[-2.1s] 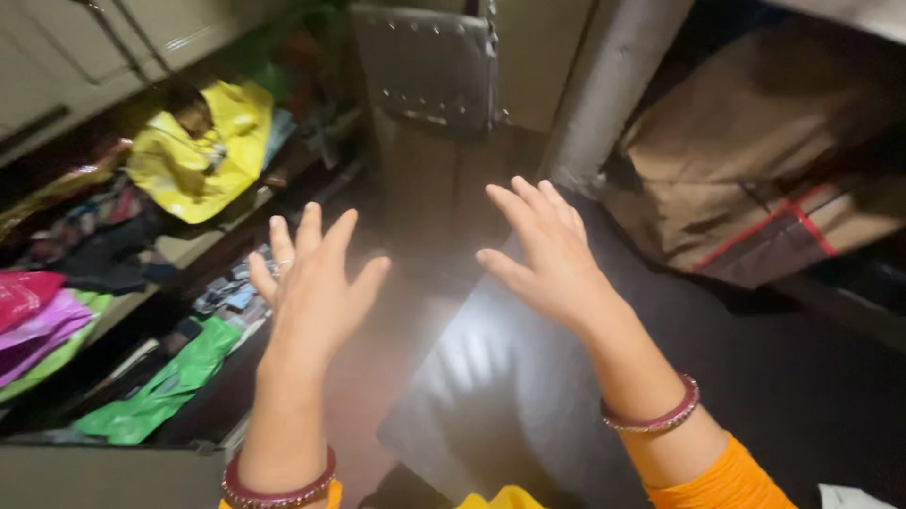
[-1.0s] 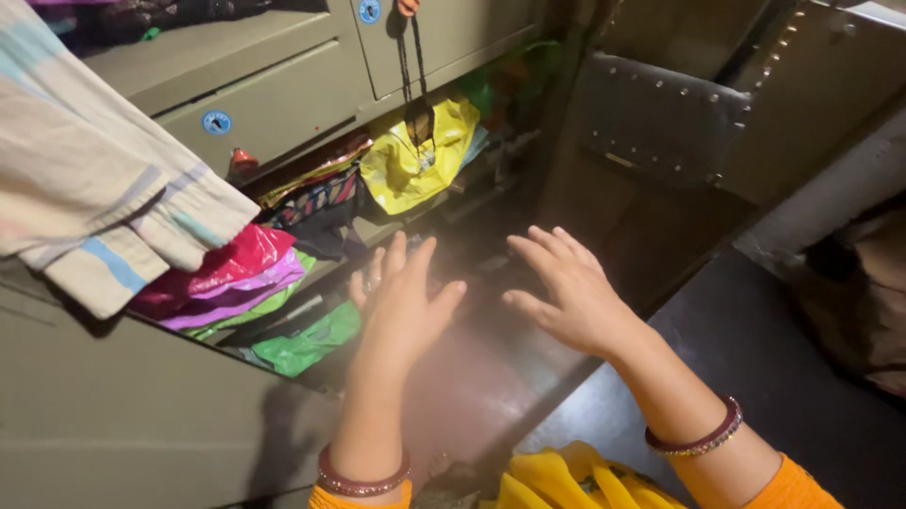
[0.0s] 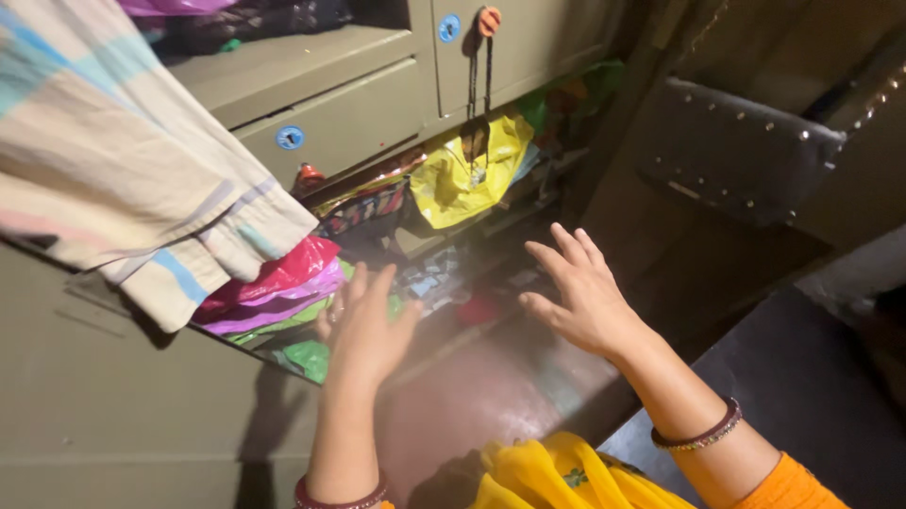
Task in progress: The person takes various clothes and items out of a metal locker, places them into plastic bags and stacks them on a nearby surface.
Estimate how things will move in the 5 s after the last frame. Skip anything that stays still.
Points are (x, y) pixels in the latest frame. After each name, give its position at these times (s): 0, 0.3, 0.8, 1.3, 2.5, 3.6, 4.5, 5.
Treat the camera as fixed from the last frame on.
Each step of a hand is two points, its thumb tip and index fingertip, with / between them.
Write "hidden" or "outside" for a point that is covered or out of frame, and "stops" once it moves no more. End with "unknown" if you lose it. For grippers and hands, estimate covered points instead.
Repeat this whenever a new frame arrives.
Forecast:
cream garment with blue stripes: (127, 163) (127, 163) (127, 163) (127, 163) (127, 163) (150, 149) (214, 211) (309, 257)
left hand: (417, 309)/(388, 268) (432, 326)/(396, 283) (459, 370)/(421, 320) (433, 368)/(381, 313) (247, 289)/(137, 245) (38, 164)/outside (251, 260)/(240, 240) (189, 301)/(275, 224)
right hand: (527, 305)/(531, 245) (556, 323)/(561, 262) (558, 356)/(559, 297) (524, 353)/(518, 289) (275, 250)/(263, 161) (324, 221)/(306, 199) (318, 215)/(296, 187) (394, 225)/(365, 193)

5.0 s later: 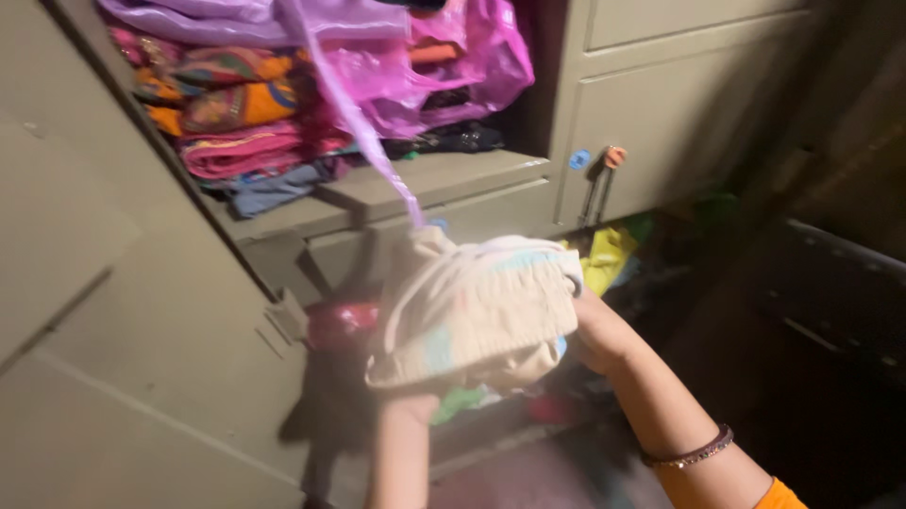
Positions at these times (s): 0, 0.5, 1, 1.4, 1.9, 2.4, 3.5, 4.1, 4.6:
cream garment with blue stripes: (474, 311) (623, 348) outside outside outside outside outside stops
left hand: (376, 324)/(441, 280) (562, 356)/(561, 327) (850, 480)/(844, 430) outside outside outside (492, 366)/(481, 355) (382, 350)/(377, 356) (354, 340)/(353, 350)
right hand: (538, 301)/(513, 269) (758, 355)/(697, 334) outside outside outside outside (562, 401)/(553, 372) (490, 378)/(474, 353) (464, 377)/(452, 349)

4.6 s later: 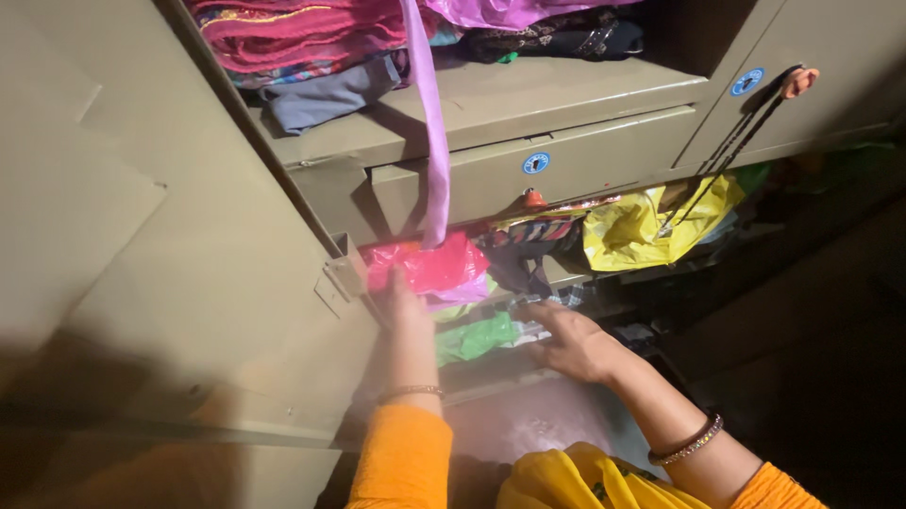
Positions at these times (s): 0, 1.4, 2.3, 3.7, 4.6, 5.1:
red plastic bag of clothes: (428, 264) (416, 269) (419, 279) (493, 426) outside outside
left hand: (395, 268)/(391, 274) (414, 307)/(422, 311) (415, 316)/(421, 305) (489, 420)/(479, 377) outside outside
right hand: (530, 350)/(517, 312) (452, 291)/(442, 265) (469, 310)/(446, 289) outside outside outside

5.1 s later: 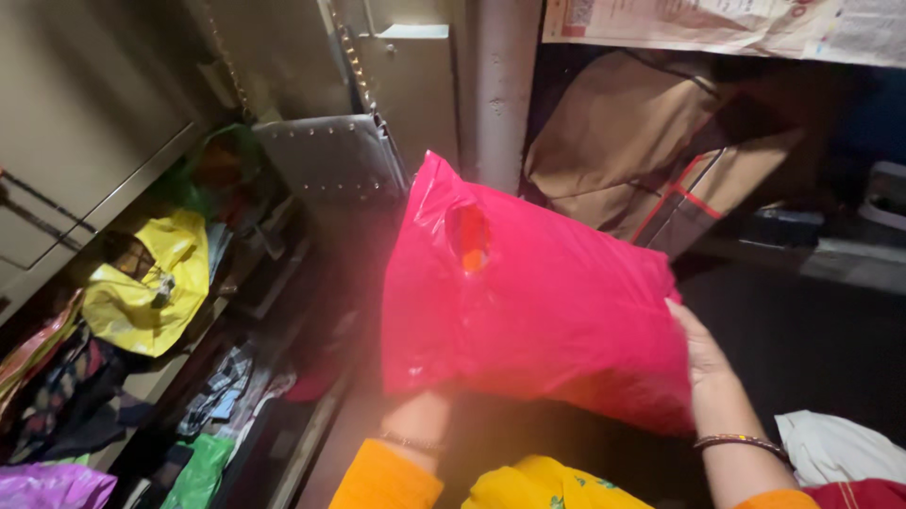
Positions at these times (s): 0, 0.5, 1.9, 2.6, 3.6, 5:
red plastic bag of clothes: (531, 297) (607, 269) (467, 301) stops
pink-purple floral plastic bag of clothes: (54, 486) (54, 486) (54, 486) (54, 486) outside outside
left hand: (458, 281)/(463, 271) (515, 246)/(504, 250) (240, 441)/(169, 437) outside outside outside
right hand: (663, 296)/(634, 299) (656, 293)/(695, 280) (278, 429)/(233, 397) outside outside outside

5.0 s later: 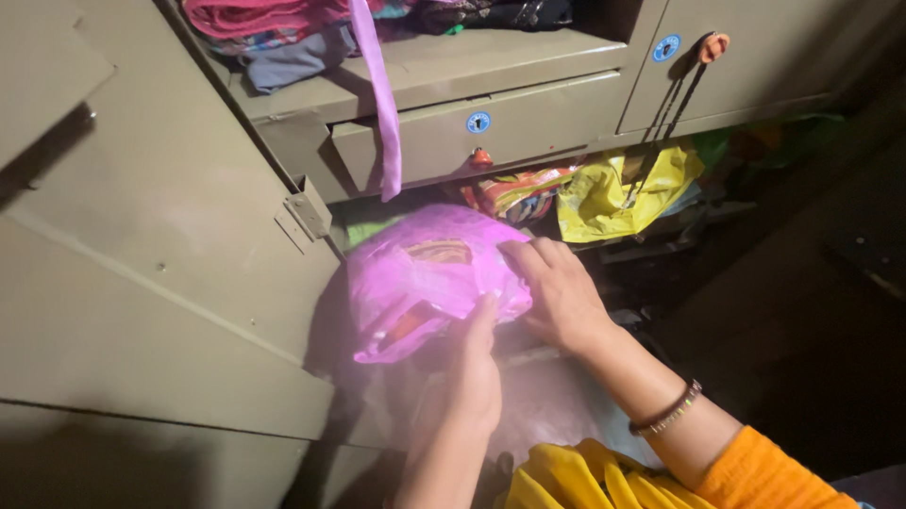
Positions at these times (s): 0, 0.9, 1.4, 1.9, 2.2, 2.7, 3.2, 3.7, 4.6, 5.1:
pink-purple floral plastic bag of clothes: (436, 280) (586, 355) (741, 397) outside outside outside outside outside outside outside
left hand: (483, 301)/(488, 289) (640, 372)/(638, 370) (584, 365)/(584, 371) (776, 490)/(768, 491) outside outside outside outside (686, 382)/(670, 323) (544, 264)/(519, 232)
right hand: (529, 306)/(505, 247) (610, 384)/(605, 337) (825, 472)/(845, 410) outside outside outside outside outside (761, 481)/(828, 422) (672, 376)/(713, 315)

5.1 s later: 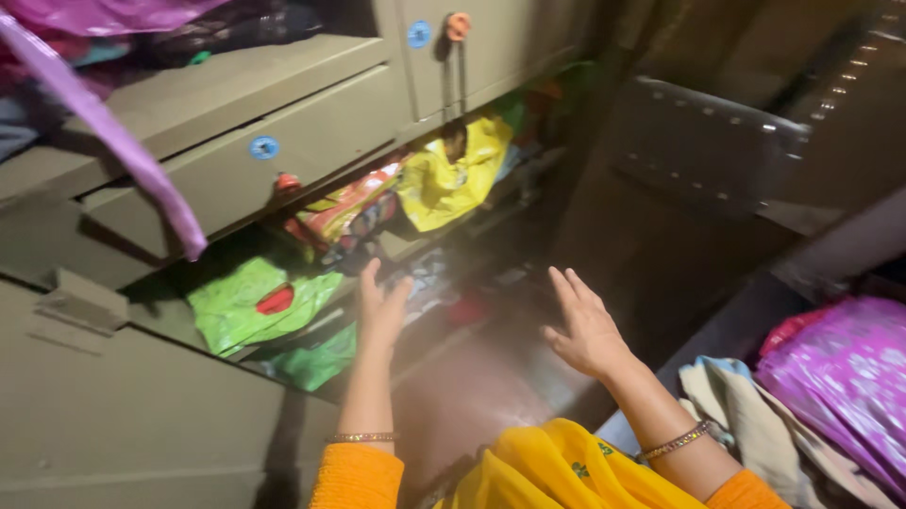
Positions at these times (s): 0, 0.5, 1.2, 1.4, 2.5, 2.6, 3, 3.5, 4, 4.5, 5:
light green plastic bag of clothes: (259, 304) (259, 304) (259, 304) (259, 304) (259, 304) (259, 304) (245, 337) (249, 331) (276, 333) (277, 331) (224, 324)
left hand: (410, 282)/(378, 261) (346, 288)/(312, 277) (333, 265)/(301, 260) (330, 261)/(299, 257) (301, 345)/(312, 347) (297, 344)/(305, 346) (298, 344)/(318, 353) (287, 344)/(289, 345) (336, 378)/(332, 371) (343, 355)/(344, 353) (355, 351)/(346, 355)
right hand: (546, 334)/(556, 269) (467, 310)/(465, 253) (460, 311)/(454, 258) (458, 308)/(452, 258) (425, 322)/(399, 287) (423, 318)/(400, 285) (426, 305)/(411, 269) (430, 316)/(406, 282) (398, 347)/(378, 309) (373, 366)/(345, 327) (350, 367)/(325, 339)

